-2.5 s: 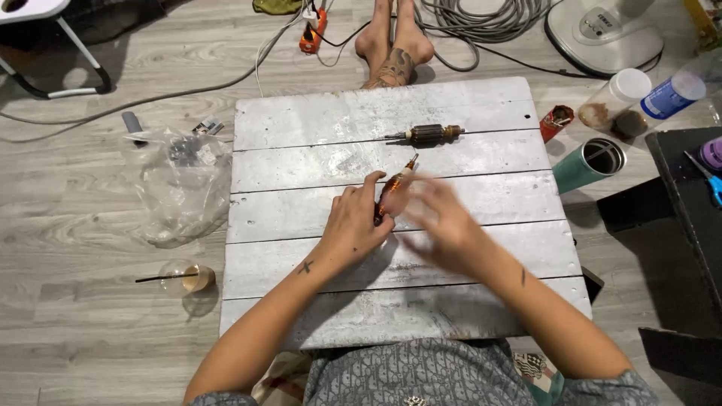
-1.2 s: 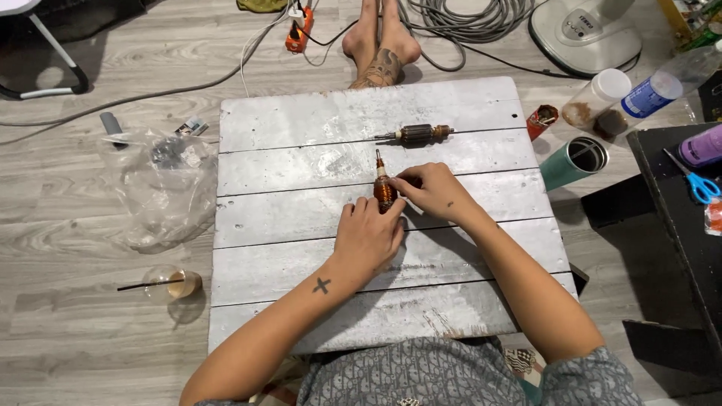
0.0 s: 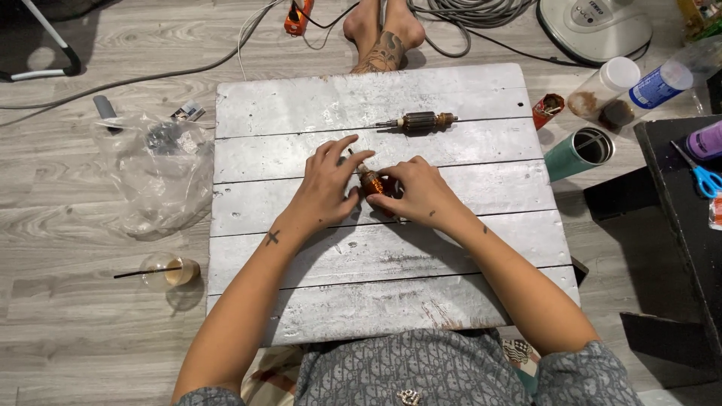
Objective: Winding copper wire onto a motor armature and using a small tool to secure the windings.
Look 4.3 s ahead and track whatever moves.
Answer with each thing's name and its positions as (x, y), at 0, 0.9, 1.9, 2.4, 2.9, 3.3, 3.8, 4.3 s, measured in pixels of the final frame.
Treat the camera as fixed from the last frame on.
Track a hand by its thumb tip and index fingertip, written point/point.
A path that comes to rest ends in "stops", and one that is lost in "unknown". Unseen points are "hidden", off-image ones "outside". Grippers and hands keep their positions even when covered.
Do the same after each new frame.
copper-wound armature: (376, 185) (391, 197) (380, 194) stops
left hand: (353, 190)/(372, 151) (398, 209)/(394, 193) (397, 203)/(395, 185) (400, 203)/(395, 186) (398, 204)/(395, 187) (396, 205)/(394, 187) (397, 204)/(393, 183) (413, 206)/(418, 162)
right hand: (372, 199)/(384, 177) (404, 242)/(415, 197) (476, 174)/(464, 172) (522, 138)/(521, 114) (513, 124)/(500, 125) (476, 135)/(461, 139) (486, 116)/(472, 124) (480, 123)/(469, 125)

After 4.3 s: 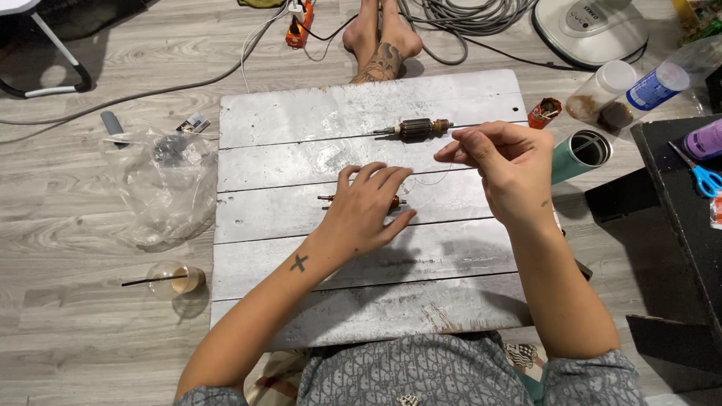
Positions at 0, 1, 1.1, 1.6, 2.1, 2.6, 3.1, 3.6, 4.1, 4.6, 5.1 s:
copper-wound armature: (380, 202) (369, 200) (369, 200) (369, 200) (369, 200) (369, 200) (369, 200) (364, 198) (363, 198) (370, 199) (361, 196)
dark steel motor armature: (415, 130) (423, 130) (424, 131) (404, 97) (321, 150) (316, 157) (294, 150) (310, 155) (320, 160) (345, 175) (294, 149)
left hand: (407, 211)/(411, 168) (421, 134)/(421, 108) (419, 147)/(421, 115) (407, 109)/(405, 98) (320, 147)/(321, 135) (311, 155)/(314, 139) (286, 147)/(290, 134) (305, 152)/(306, 136) (317, 159)/(318, 142) (348, 177)/(348, 154) (287, 142)/(292, 131)
right hand: (465, 129)/(455, 131) (456, 138)/(442, 134) (448, 141)/(434, 136) (437, 157)/(422, 162) (429, 163)/(412, 165) (429, 163)/(418, 165) (397, 225)/(378, 206) (399, 219)/(376, 202) (398, 209)/(367, 190) (399, 209)/(364, 179) (393, 209)/(368, 190)

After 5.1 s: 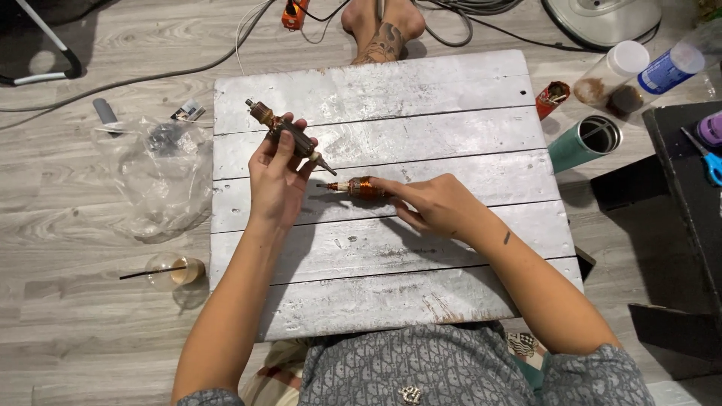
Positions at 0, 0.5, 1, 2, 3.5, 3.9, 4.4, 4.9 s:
dark steel motor armature: (293, 138) (345, 187) (363, 198) (358, 221) (352, 209) (351, 208) (360, 214) (369, 215)
left hand: (285, 130)/(291, 118) (351, 194)/(354, 166) (373, 204)/(386, 192) (367, 215)/(375, 222) (355, 191)/(374, 199) (355, 189)/(379, 190) (371, 214)/(386, 205) (382, 228)/(381, 207)
right hand: (397, 200)/(371, 181) (402, 192)/(387, 190) (391, 198)/(392, 205) (394, 202)/(393, 204) (389, 204)/(379, 203) (388, 204)/(378, 201) (389, 190)/(383, 189) (397, 176)/(391, 176)

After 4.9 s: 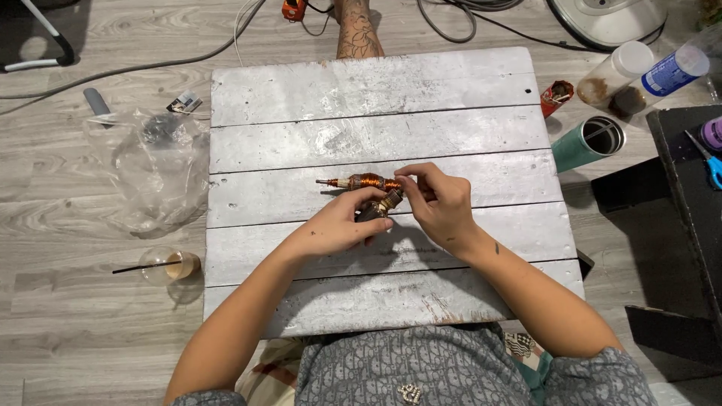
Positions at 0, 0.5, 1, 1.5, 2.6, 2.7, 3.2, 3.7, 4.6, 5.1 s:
dark steel motor armature: (372, 211) (359, 189) (359, 188) (361, 193) (368, 218) (366, 213) (360, 216) (362, 232) (345, 216) (349, 206)
left hand: (386, 225)/(384, 203) (373, 191)/(370, 182) (375, 191)/(371, 175) (368, 183)/(380, 178) (378, 223)/(377, 226) (375, 212)/(376, 211) (376, 219)/(387, 214) (379, 243)/(381, 236) (371, 219)/(371, 233) (370, 207)/(361, 230)
right hand: (402, 172)/(395, 172) (389, 188)/(385, 188) (397, 192)/(383, 184) (394, 185)/(387, 182) (389, 211)/(383, 211) (390, 214)/(384, 212) (398, 205)/(397, 212) (396, 204)/(389, 203) (414, 161)/(408, 161) (384, 205)/(371, 178)

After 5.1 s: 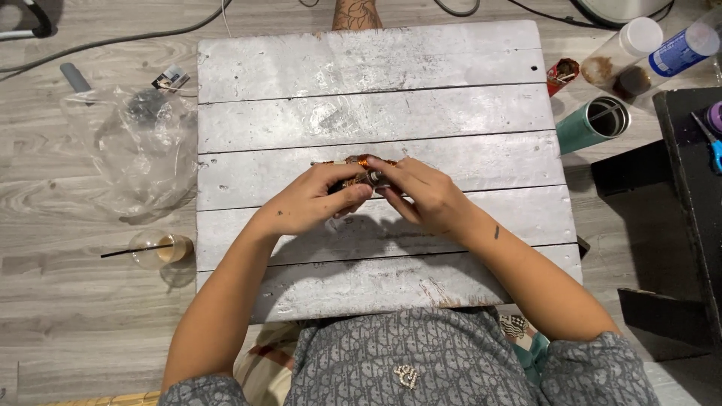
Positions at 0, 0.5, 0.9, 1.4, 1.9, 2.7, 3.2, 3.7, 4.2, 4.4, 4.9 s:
dark steel motor armature: (347, 185) (349, 173) (357, 187) (360, 189) (357, 188) (360, 186) (359, 191) (360, 211) (359, 213) (366, 228) (367, 213)
left hand: (370, 187)/(360, 210) (358, 168)/(372, 172) (361, 164)/(388, 171) (366, 166)/(390, 163) (360, 168)/(385, 169) (363, 168)/(387, 170) (364, 175)/(377, 186) (376, 196)/(380, 215) (374, 196)/(378, 215) (385, 217)/(380, 232) (380, 193)/(386, 211)
right hand: (384, 185)/(371, 156) (388, 168)/(382, 166) (388, 172)/(382, 173) (387, 173)/(381, 177) (385, 173)/(386, 175) (386, 174)/(386, 177) (385, 180)/(389, 182) (406, 210)/(403, 206) (402, 189)/(393, 200) (399, 189)/(390, 196) (395, 199)/(393, 196)

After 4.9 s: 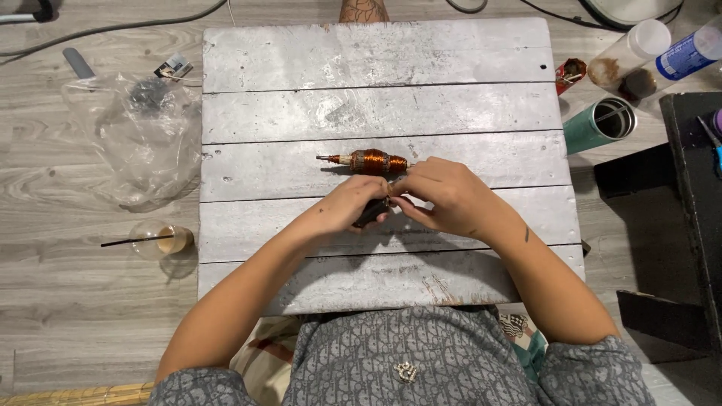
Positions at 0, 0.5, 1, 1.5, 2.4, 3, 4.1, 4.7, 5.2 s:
dark steel motor armature: (370, 210) (361, 197) (377, 224) (361, 194) (359, 183) (352, 178) (365, 209) (356, 176) (354, 174)
left hand: (384, 190)/(389, 207) (373, 172)/(388, 185) (394, 211)/(395, 228) (371, 172)/(374, 190) (359, 177)/(357, 201) (360, 170)/(359, 188) (377, 214)/(366, 215) (367, 177)/(368, 183) (373, 173)/(360, 174)
right hand: (399, 196)/(398, 193) (403, 179)/(393, 178) (400, 182)/(397, 183) (393, 185)/(389, 187) (377, 190)/(375, 189) (381, 182)/(377, 183) (389, 190)/(380, 190) (386, 185)/(378, 184) (389, 174)/(383, 172)

